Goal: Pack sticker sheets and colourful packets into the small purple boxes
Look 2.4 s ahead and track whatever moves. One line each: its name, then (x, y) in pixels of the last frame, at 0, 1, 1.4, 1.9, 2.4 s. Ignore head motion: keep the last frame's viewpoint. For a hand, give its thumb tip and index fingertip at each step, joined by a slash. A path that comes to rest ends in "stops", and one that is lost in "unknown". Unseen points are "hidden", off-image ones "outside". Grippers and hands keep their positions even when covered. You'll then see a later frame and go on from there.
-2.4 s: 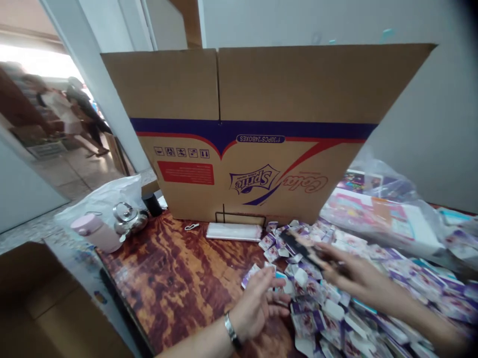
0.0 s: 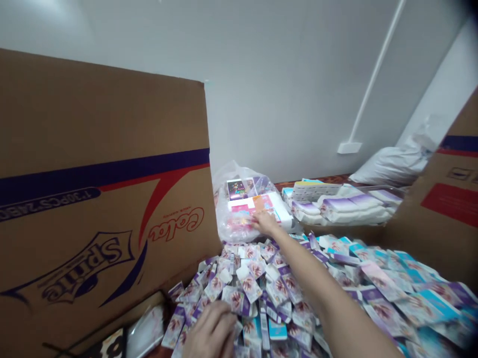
pink printed flat carton with white back: (252, 210) (255, 211) (255, 212) (273, 236) (274, 267)
stack of purple printed flat cartons: (243, 188) (243, 188) (243, 188) (243, 188) (253, 203)
left hand: (239, 318)/(245, 307) (243, 268)/(251, 261) (253, 279)/(257, 267) (234, 228)/(237, 218) (256, 252)/(252, 238)
right hand: (251, 220)/(253, 217) (231, 206)/(235, 196) (238, 201)/(244, 196) (262, 244)/(264, 248) (249, 226)/(248, 219)

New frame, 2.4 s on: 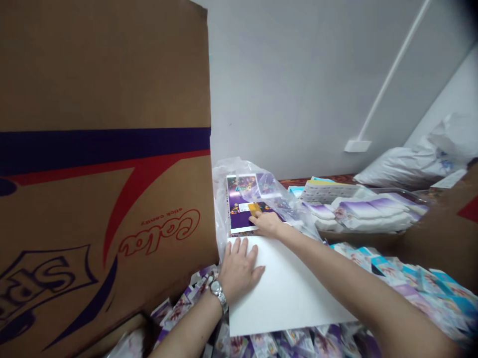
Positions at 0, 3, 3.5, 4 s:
stack of purple printed flat cartons: (255, 202) (265, 197) stops
right hand: (253, 231)/(251, 223) (288, 222)/(285, 212) (285, 220)/(279, 214) (282, 223)/(276, 221)

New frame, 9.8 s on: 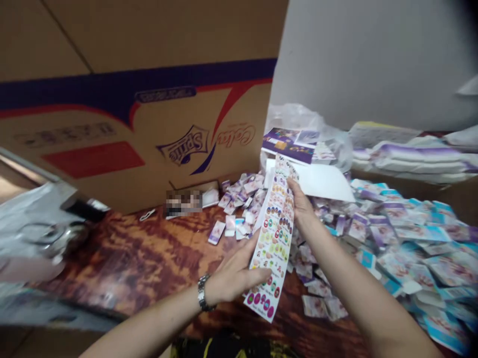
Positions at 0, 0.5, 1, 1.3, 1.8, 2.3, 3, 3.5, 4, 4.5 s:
stack of long sticker sheets: (274, 239) (189, 291) (211, 276) (239, 271) (245, 273) (246, 272) (247, 268) (247, 254) (249, 213) (249, 213)
pink printed flat carton with white back: (317, 181) (317, 181) (317, 181) (317, 181) (317, 181) (317, 181) (317, 181) (317, 181) (329, 153) (315, 156)
left hand: (268, 276)/(266, 233) (178, 350)/(177, 308) (197, 327)/(203, 300) (224, 323)/(227, 290) (239, 313)/(242, 289) (232, 252)/(229, 236) (242, 242)/(238, 228) (244, 240)/(241, 229) (295, 156)/(297, 140) (286, 172)/(291, 171)

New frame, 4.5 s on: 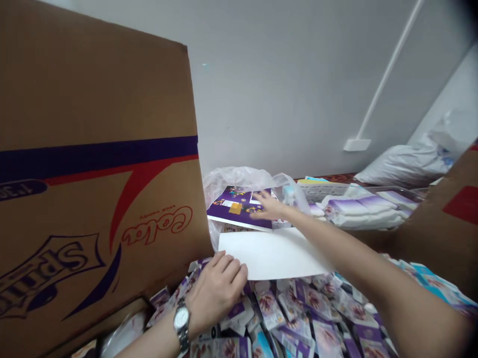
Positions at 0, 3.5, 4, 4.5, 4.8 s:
pink printed flat carton with white back: (273, 254) (252, 216) (253, 215) (247, 218) (247, 218)
stack of purple printed flat cartons: (240, 207) (242, 192) stops
translucent plastic bag: (250, 197) (245, 220) (249, 218) (253, 217) (247, 217)
left hand: (241, 276)/(247, 269) (223, 204)/(213, 191) unknown
right hand: (252, 218)/(251, 197) (255, 222)/(245, 212) (255, 226)/(247, 217) (262, 226)/(256, 225) (248, 190)/(246, 182)

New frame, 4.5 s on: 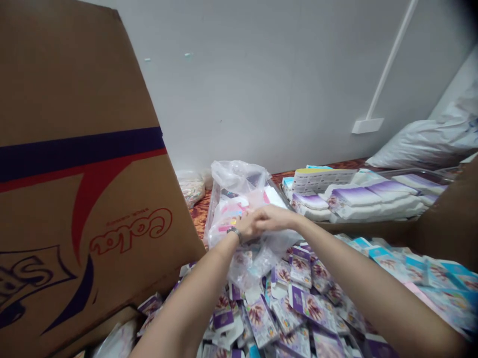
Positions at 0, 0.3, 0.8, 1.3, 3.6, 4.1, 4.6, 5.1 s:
phone in black patterned case: hidden hidden hidden hidden outside outside (152, 325) (251, 205)
translucent plastic bag: (245, 214) (241, 214) (245, 216) (242, 213) hidden hidden (246, 199) (246, 199)
right hand: (254, 223)/(248, 223) (241, 185)/(238, 177) (251, 211)/(247, 211) (253, 210)/(250, 210) unknown

